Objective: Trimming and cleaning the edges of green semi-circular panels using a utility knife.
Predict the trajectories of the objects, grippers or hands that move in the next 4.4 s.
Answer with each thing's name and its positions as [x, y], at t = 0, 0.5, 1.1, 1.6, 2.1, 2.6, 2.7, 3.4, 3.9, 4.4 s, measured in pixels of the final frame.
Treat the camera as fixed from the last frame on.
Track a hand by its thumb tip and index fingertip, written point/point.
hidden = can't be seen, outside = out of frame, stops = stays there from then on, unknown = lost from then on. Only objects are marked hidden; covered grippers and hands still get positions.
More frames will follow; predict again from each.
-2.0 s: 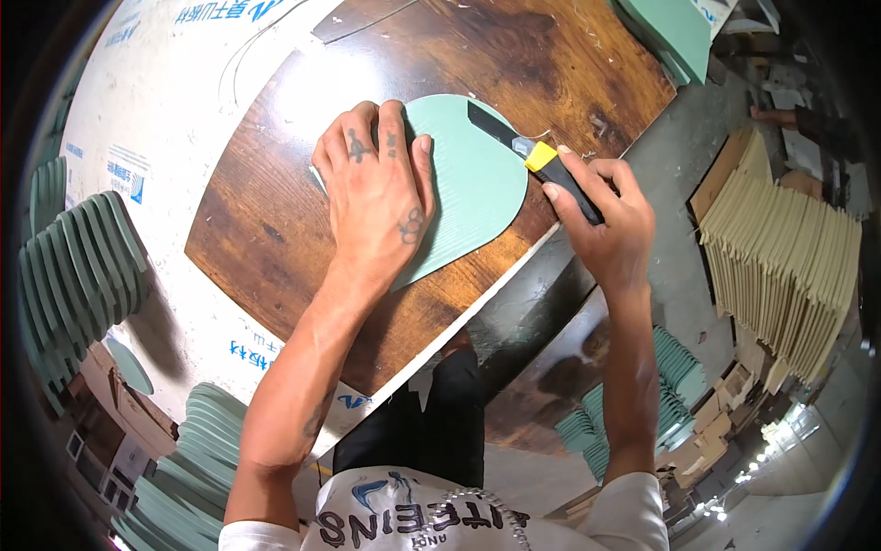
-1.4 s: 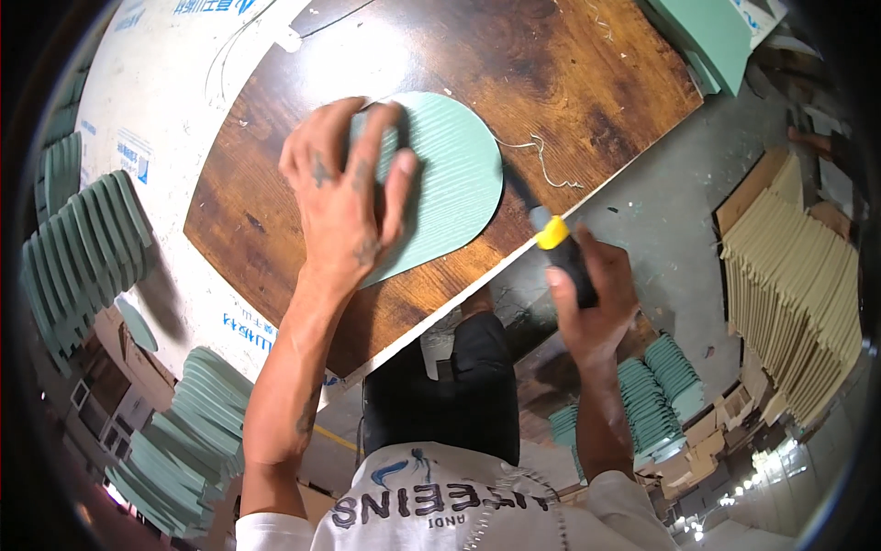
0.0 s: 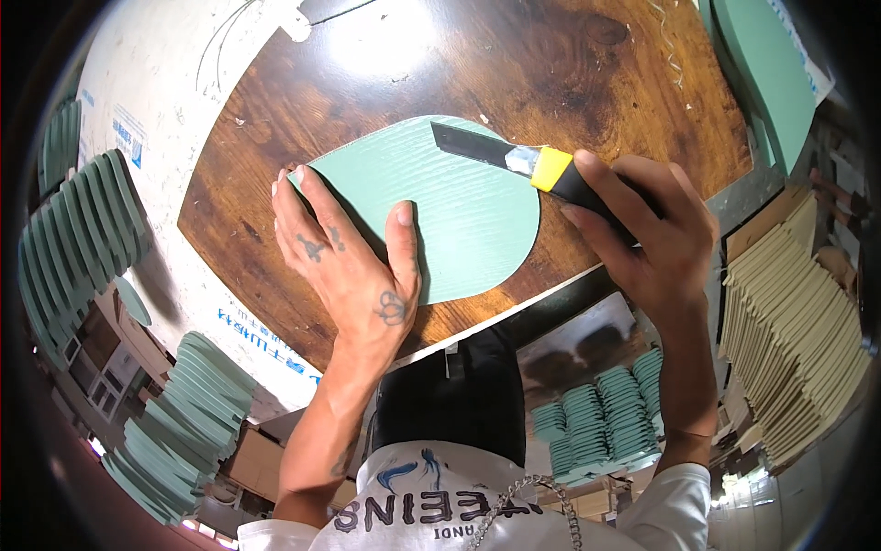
green arch-shaped panel: [420, 209] [426, 173] [429, 168] [417, 169] [431, 168] [510, 248] [511, 256] [539, 224] [519, 203] [544, 238]
yellow and black utility knife: [551, 169] [556, 227] [542, 137] [439, 60] [637, 79] [604, 320] [588, 306] [588, 316] [572, 304] [629, 303]
left hand: [404, 208]/[305, 167] [388, 129]/[320, 108] [397, 133]/[331, 100] [403, 133]/[349, 132] [428, 131]/[423, 68] [479, 206]/[417, 137] [470, 198]/[427, 156] [414, 220]/[422, 188] [441, 207]/[418, 156] [573, 235]/[605, 156]
right hand: [583, 212]/[583, 158] [564, 270]/[584, 223] [568, 180]/[567, 127] [480, 85]/[465, 37] [604, 119]/[646, 77] [580, 331]/[571, 304] [539, 307]/[544, 297] [535, 306]/[559, 286] [531, 319]/[544, 284] [637, 295]/[653, 257]

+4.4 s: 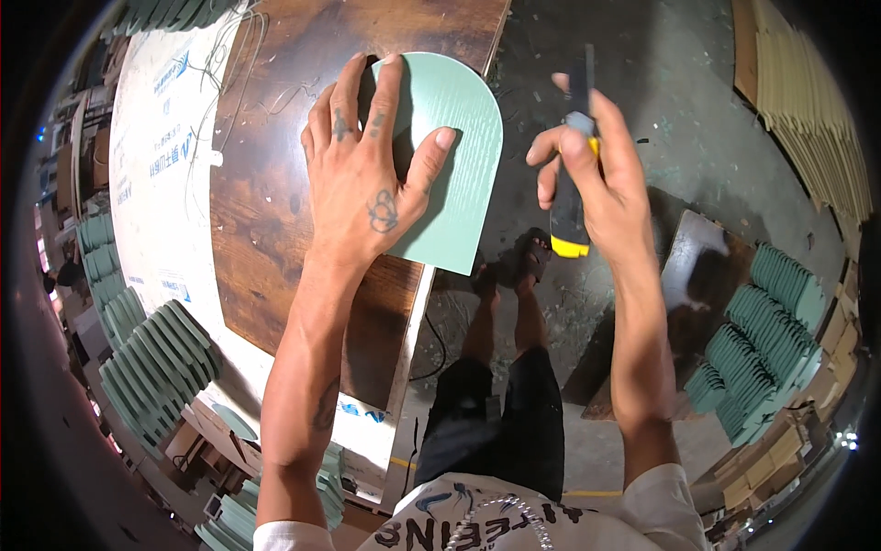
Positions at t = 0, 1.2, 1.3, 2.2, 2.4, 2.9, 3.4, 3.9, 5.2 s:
green arch-shaped panel: [427, 158] [419, 163] [420, 162] [424, 165] [415, 182] [409, 201] [410, 202] [408, 203] [422, 223]
yellow and black utility knife: [578, 152] [548, 189] [541, 215] [555, 206] [527, 244] [541, 136] [547, 243] [490, 310] [519, 169]
left hand: [447, 136]/[407, 66] [386, 105]/[343, 72] [383, 107]/[341, 73] [434, 105]/[410, 51] [386, 139]/[327, 102] [392, 148]/[360, 112] [389, 149]/[359, 115] [383, 145]/[352, 112] [428, 167]/[407, 123]
right hand: [566, 133]/[555, 92] [510, 189]/[475, 157] [502, 218]/[467, 192] [548, 169]/[542, 135] [519, 214]/[519, 182] [488, 130]/[426, 111] [517, 233]/[460, 228] [462, 307]/[427, 292] [524, 184]/[511, 136]

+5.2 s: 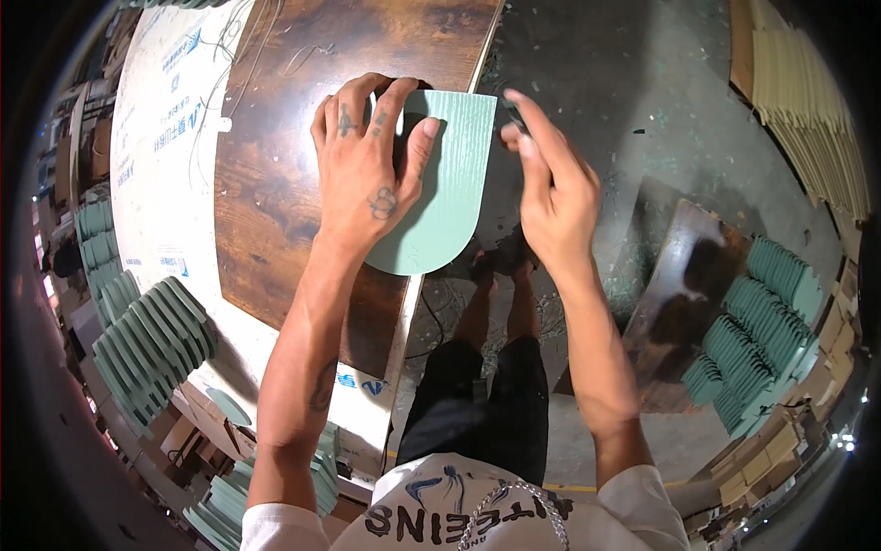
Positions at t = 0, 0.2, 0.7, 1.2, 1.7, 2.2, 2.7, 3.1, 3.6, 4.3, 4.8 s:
green arch-shaped panel: [427, 179] [428, 175] [431, 175] [429, 178] [425, 175] [425, 153] [425, 153] [423, 151] [432, 161] [430, 171] [432, 172]
yellow and black utility knife: [520, 127] [510, 103] [508, 94] [521, 255] [516, 260] [554, 120] [547, 141] [531, 266] [512, 275] [551, 131] [558, 135]
left hand: [434, 126]/[414, 85] [434, 122]/[415, 82] [434, 122]/[415, 82] [426, 118]/[413, 87] [413, 111]/[406, 81] [405, 114]/[399, 68] [399, 115]/[397, 71] [402, 110]/[393, 68] [425, 123]/[394, 75] [394, 110]/[382, 87] [394, 107]/[382, 90]
right hand: [526, 143]/[513, 94] [512, 112]/[501, 71] [509, 105]/[504, 65] [476, 261]/[444, 247] [475, 265]/[438, 249] [499, 112]/[455, 87] [528, 144]/[471, 111] [504, 274]/[464, 259] [499, 286]/[474, 264] [523, 134]/[455, 142] [533, 133]/[460, 126]

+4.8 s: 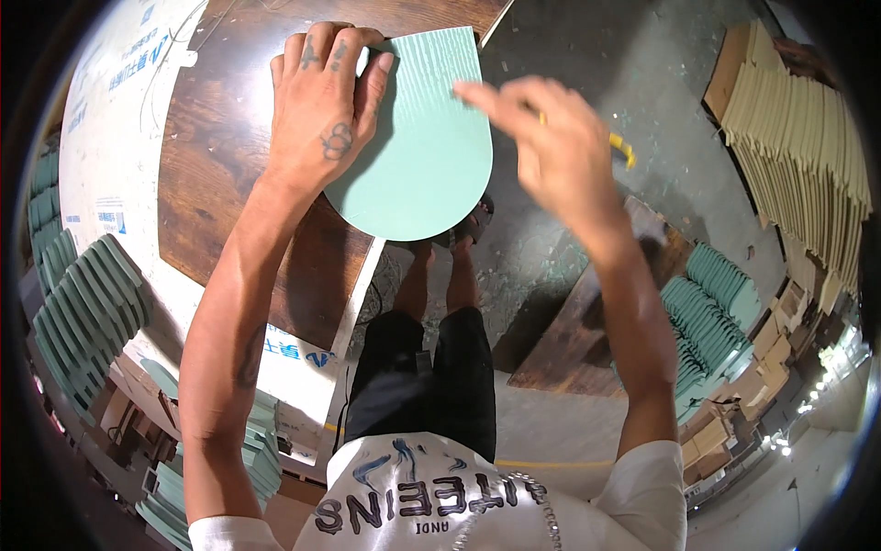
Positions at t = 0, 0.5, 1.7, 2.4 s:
green arch-shaped panel: [410, 135] [405, 119] [399, 121] [397, 124]
yellow and black utility knife: [551, 121] [506, 118] [506, 222] [453, 288]
left hand: [385, 62]/[377, 41] [340, 73]/[354, 14] [356, 80]/[379, 21] [350, 86]/[332, 52]
right hand: [523, 114]/[456, 93] [505, 103]/[494, 65] [449, 222]/[413, 193] [450, 272]/[466, 230]

